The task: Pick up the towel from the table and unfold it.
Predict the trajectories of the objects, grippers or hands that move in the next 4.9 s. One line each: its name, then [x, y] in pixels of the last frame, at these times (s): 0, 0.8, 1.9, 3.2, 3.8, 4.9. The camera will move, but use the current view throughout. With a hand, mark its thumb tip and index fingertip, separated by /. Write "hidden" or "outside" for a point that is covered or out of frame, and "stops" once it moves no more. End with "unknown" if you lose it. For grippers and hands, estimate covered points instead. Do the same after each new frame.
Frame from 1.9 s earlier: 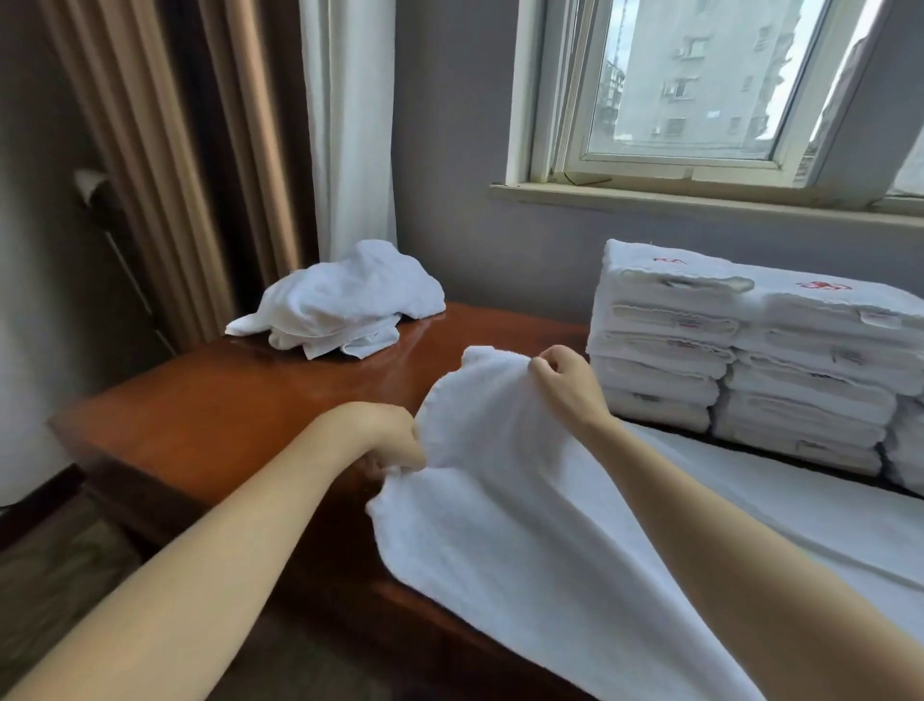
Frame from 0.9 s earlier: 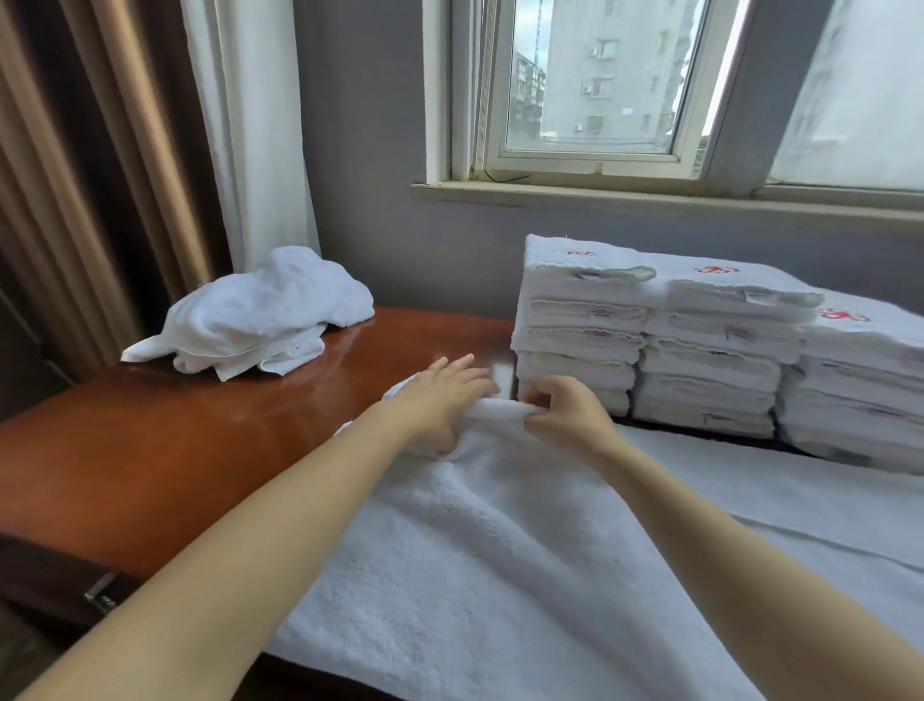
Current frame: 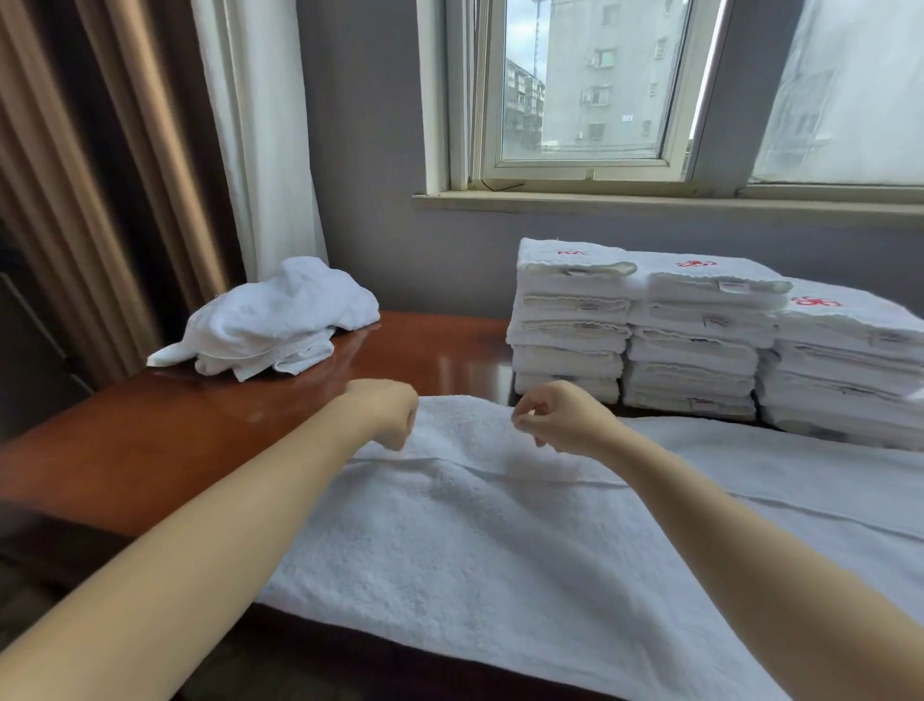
white towel with red flower logo: [592, 542] [594, 527] [615, 544] [622, 532] stops
left hand: [387, 433]/[402, 437] [450, 407]/[441, 381] [630, 473]/[633, 460] [643, 443]/[625, 408] [520, 423]/[500, 394] [377, 394]/[368, 373]
right hand: [519, 419]/[514, 427] [506, 423]/[501, 400] [757, 492]/[728, 475] [727, 460]/[731, 428] [570, 434]/[566, 404] [493, 433]/[500, 427]

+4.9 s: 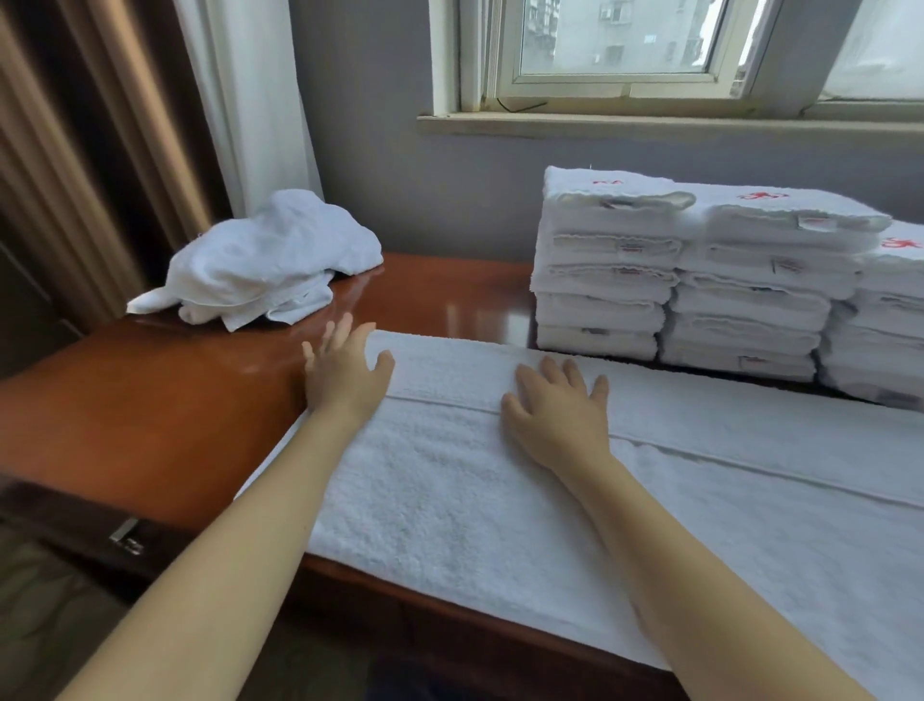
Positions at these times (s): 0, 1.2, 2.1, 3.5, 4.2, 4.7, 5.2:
white towel with red flower logo: [650, 484] [675, 522] [608, 439] [601, 487] [538, 470] [564, 474] [600, 477]
left hand: [382, 349]/[371, 324] [300, 575]/[310, 560] [381, 321]/[380, 325] [597, 428]/[628, 415] [753, 477]/[749, 478] [753, 438]/[772, 413] [906, 477]/[891, 474]
right hand: [515, 394]/[521, 387] [554, 652]/[484, 622] [586, 345]/[595, 367] [658, 470]/[630, 421] outside outside outside

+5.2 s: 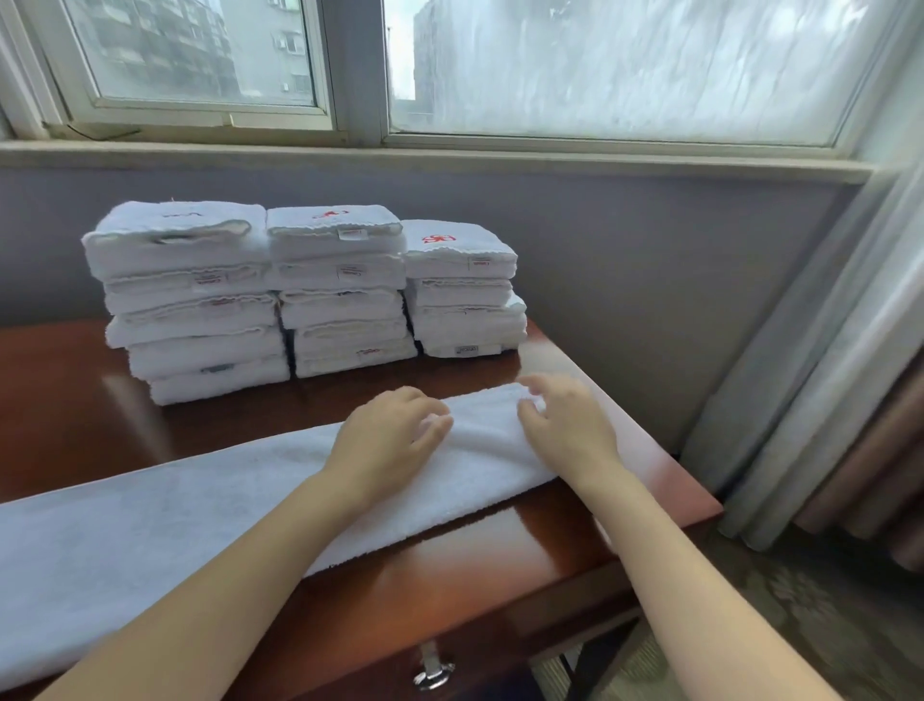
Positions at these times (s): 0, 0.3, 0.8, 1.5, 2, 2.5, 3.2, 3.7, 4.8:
white towel with red flower logo: [260, 513] [293, 493] [314, 480] [272, 515] [272, 515] [272, 515] [206, 534] [171, 539] [299, 509]
left hand: [444, 412]/[448, 411] [495, 402]/[495, 391] [502, 365]/[493, 368] [451, 366]/[472, 345] [113, 463]/[138, 454] outside outside outside [181, 419]/[208, 415]
right hand: [528, 400]/[519, 379] [574, 425]/[573, 437] [581, 396]/[580, 407] [500, 409]/[482, 394] [180, 483]/[175, 445] outside outside outside [257, 454]/[236, 452]

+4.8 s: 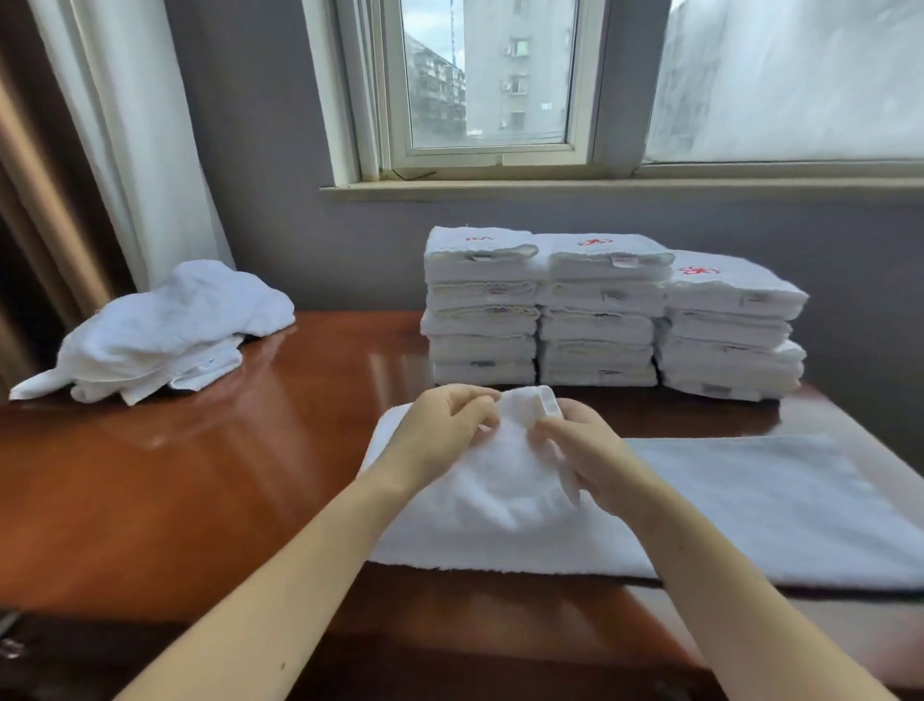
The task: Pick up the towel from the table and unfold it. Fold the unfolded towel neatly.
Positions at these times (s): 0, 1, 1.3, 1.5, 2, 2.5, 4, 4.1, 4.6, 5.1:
white towel with red flower logo: [577, 499] [552, 466] [552, 466] [552, 466] [541, 470] [551, 457] [400, 463] [401, 462] [431, 468] [516, 498]
left hand: [490, 398]/[502, 400] [457, 447]/[436, 401] [444, 439]/[442, 398] [535, 433]/[545, 393] [700, 482]/[709, 447] [703, 417]/[708, 407] [377, 402]/[397, 390] [371, 402]/[387, 392] [372, 425]/[362, 423] [460, 463]/[459, 426]
right hand: [536, 442]/[514, 435] [483, 443]/[486, 406] [496, 426]/[501, 394] [603, 423]/[604, 390] [732, 455]/[751, 430] [718, 416]/[746, 361] [401, 433]/[409, 398] [407, 434]/[416, 400] [476, 408]/[472, 396] [574, 444]/[598, 406]

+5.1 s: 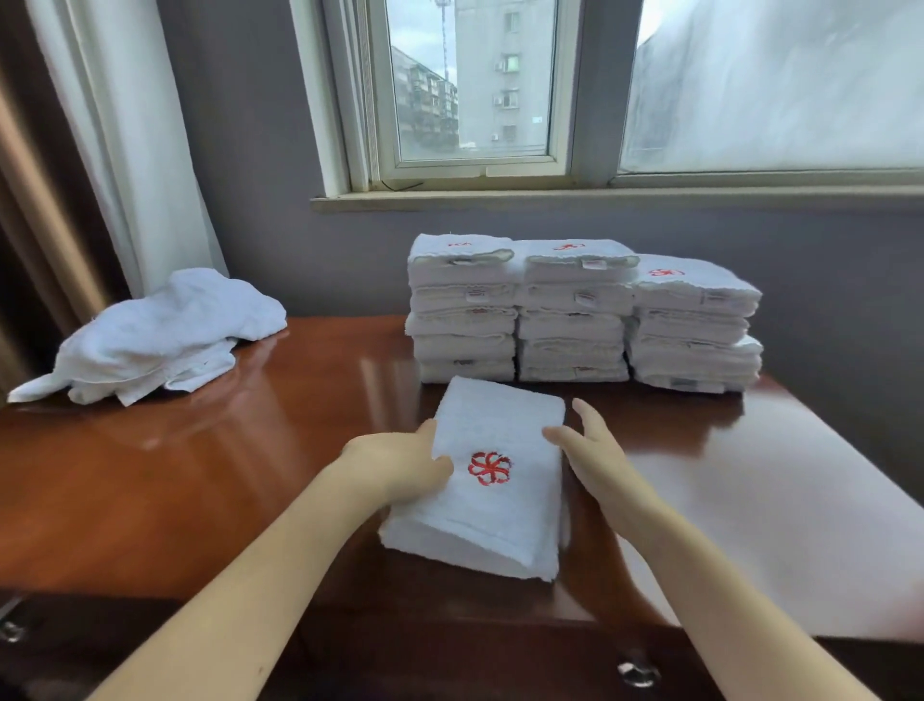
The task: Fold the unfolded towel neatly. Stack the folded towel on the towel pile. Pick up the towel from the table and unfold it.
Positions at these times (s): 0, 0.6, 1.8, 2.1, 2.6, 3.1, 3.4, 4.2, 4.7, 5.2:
white towel with red flower logo: [487, 477] [513, 485] [710, 203] [721, 177] [684, 255] stops
white towel with red flower logo: [170, 321] [170, 321] [170, 321] [170, 321] [170, 321] [170, 321] [170, 321] [170, 321] [170, 321] [126, 323]
left hand: [439, 451]/[440, 418] [453, 489]/[467, 432] [626, 254]/[657, 155] [644, 224]/[666, 146] [642, 261]/[654, 234] [644, 243]/[649, 232] [539, 286]/[537, 251] [150, 392]/[158, 354] [131, 364]/[131, 340] [147, 296]/[156, 292]
right hand: [545, 432]/[570, 398] [564, 489]/[556, 420] [776, 252]/[768, 154] [785, 205]/[768, 131] [736, 260]/[709, 241] [716, 224]/[699, 216] [586, 247]/[571, 214] [231, 361]/[206, 339] [192, 360]/[179, 322] [195, 327]/[157, 315]

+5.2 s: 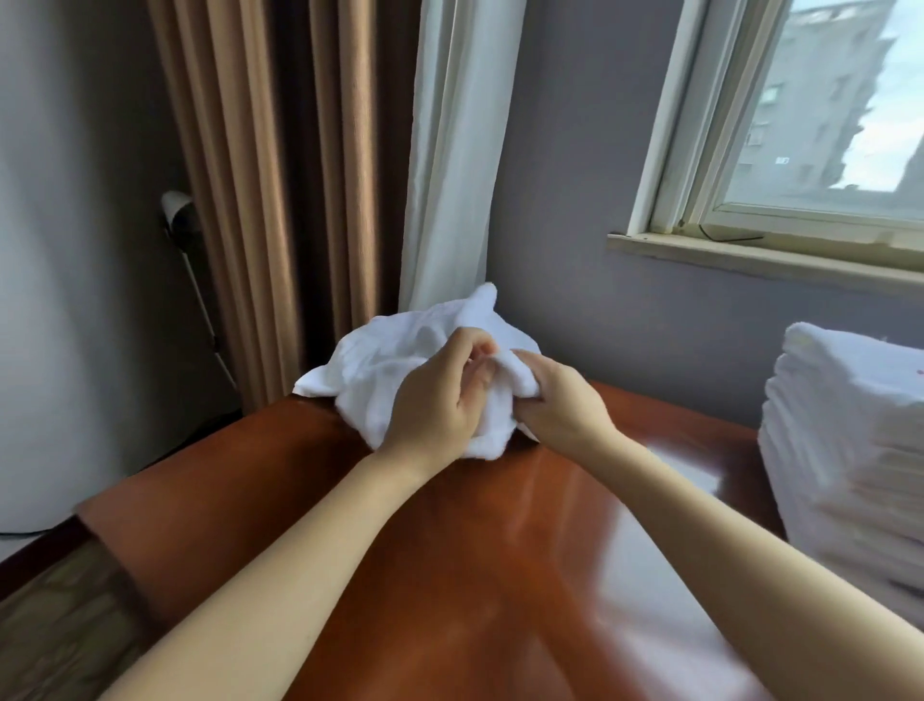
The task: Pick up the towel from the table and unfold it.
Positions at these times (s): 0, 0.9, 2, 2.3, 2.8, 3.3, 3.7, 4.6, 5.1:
white towel with red flower logo: [448, 376] outside outside outside outside outside outside outside outside
left hand: [490, 356]/[496, 349] outside outside/[658, 628] outside outside unknown
right hand: [511, 397]/[481, 375] outside outside/[853, 642] outside/[848, 667] outside unknown

